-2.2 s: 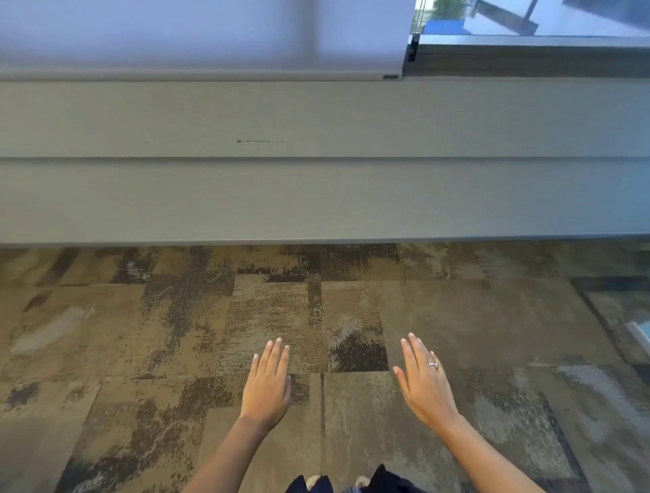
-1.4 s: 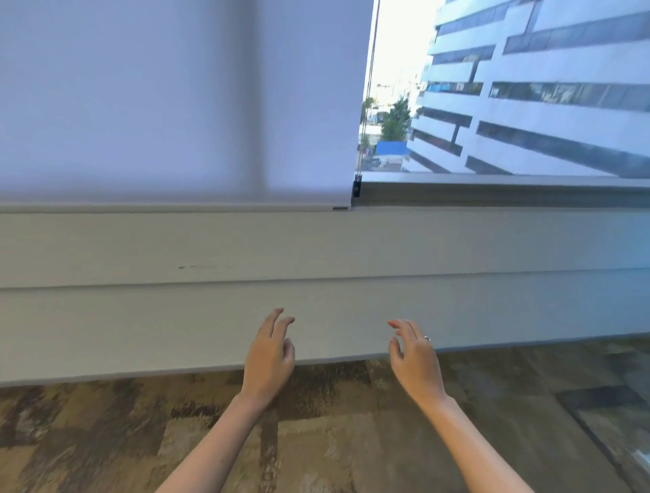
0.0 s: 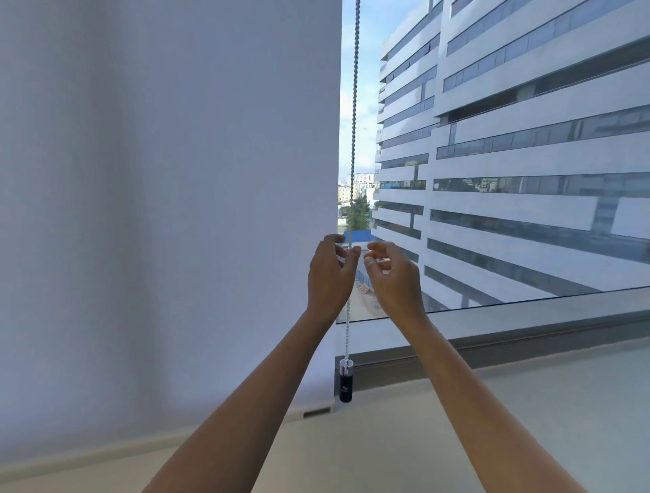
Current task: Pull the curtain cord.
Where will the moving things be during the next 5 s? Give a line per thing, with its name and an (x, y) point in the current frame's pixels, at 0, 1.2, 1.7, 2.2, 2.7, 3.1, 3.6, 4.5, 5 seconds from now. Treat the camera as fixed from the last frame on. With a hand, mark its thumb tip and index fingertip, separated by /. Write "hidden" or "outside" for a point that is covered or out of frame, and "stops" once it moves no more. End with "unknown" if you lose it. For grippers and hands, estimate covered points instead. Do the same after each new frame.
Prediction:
beaded blind cord with black weight: (350, 224) (469, 168) (424, 185) (636, 128) (551, 154) hidden hidden (642, 116) hidden
white roller blind: (168, 224) (168, 224) (170, 206) (168, 200) (158, 182) (155, 177) (157, 164) (150, 145) (142, 115)
left hand: (355, 247)/(345, 239) (335, 207)/(353, 212) (371, 133)/(380, 135) (370, 145)/(381, 151) (368, 207)/(381, 213) (372, 222)/(387, 227) (351, 117)/(369, 125) (366, 123)/(375, 130) (366, 219)/(377, 225)
right hand: (369, 256)/(370, 244) (362, 197)/(359, 194) (360, 252)/(355, 251) (383, 237)/(374, 241) (380, 99)/(373, 112) (377, 107)/(371, 108) (381, 147)/(373, 151) (401, 159)/(391, 156) (366, 121)/(364, 120)

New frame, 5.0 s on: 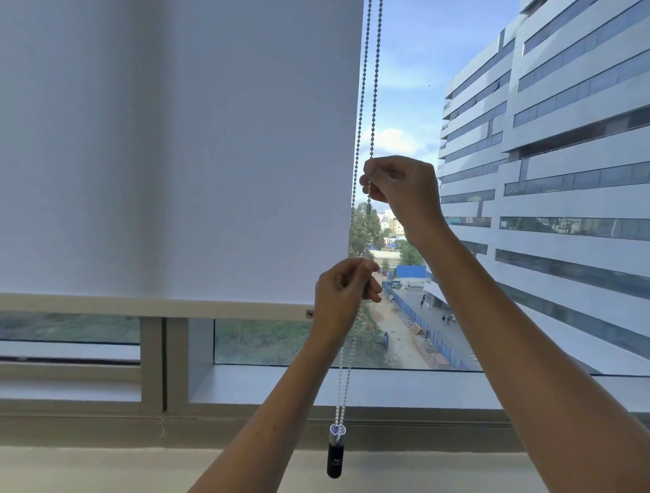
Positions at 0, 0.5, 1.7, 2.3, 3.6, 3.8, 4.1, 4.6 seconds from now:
beaded blind cord with black weight: (364, 242) (376, 242) (360, 234) (365, 244) (367, 236) (360, 234) (355, 228) (350, 218)
white roller blind: (177, 159) (172, 157) (171, 113) (162, 97) (166, 54) (159, 47) (145, 25) outside
left hand: (368, 263)/(379, 271) (364, 252)/(380, 260) (370, 213)/(380, 215) (373, 292)/(383, 295) (376, 206)/(385, 209) (369, 207)/(376, 211) (358, 246)/(365, 248) (349, 294)/(357, 299)
right hand: (369, 166)/(366, 165) (378, 179)/(375, 176) (398, 206)/(388, 206) (366, 194)/(362, 194) (383, 281)/(373, 278) (403, 217)/(394, 217) (359, 184)/(358, 188) (346, 226)/(341, 230)

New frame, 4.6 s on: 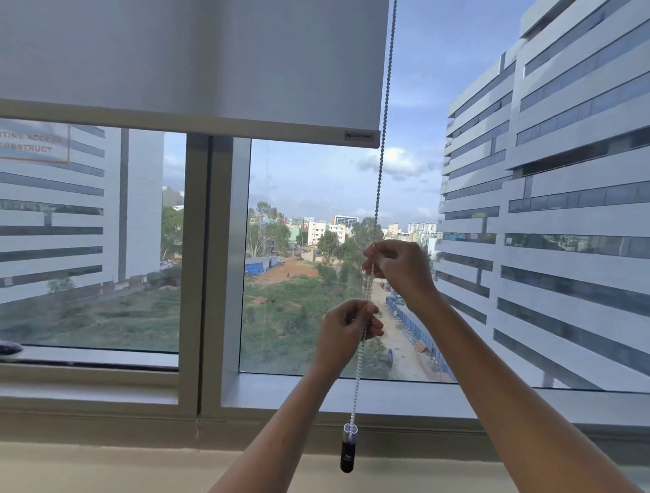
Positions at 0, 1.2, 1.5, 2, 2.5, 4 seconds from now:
beaded blind cord with black weight: (374, 244) (384, 242) (378, 244) (385, 243) (389, 234) (387, 258)
white roller blind: (191, 67) (186, 31) (188, 28) (190, 12) (186, 4) hidden
left hand: (372, 309)/(380, 314) (387, 230)/(397, 233) (387, 251)/(398, 256) (384, 310)/(395, 319) (374, 244)/(394, 256) (383, 266)/(389, 267)
right hand: (370, 251)/(366, 254) (367, 328)/(360, 332) (415, 270)/(403, 274) (391, 233)/(386, 233) (387, 240)/(380, 236) (379, 344)/(375, 337)

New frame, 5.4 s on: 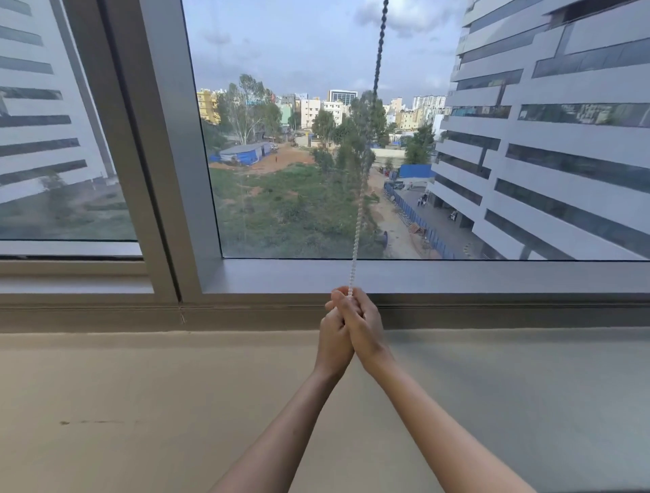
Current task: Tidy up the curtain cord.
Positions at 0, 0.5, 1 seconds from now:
beaded blind cord with black weight: (364, 188) (371, 198) (374, 180)
right hand: (334, 295)/(332, 297) (350, 314)/(347, 319) (351, 312)/(350, 317)

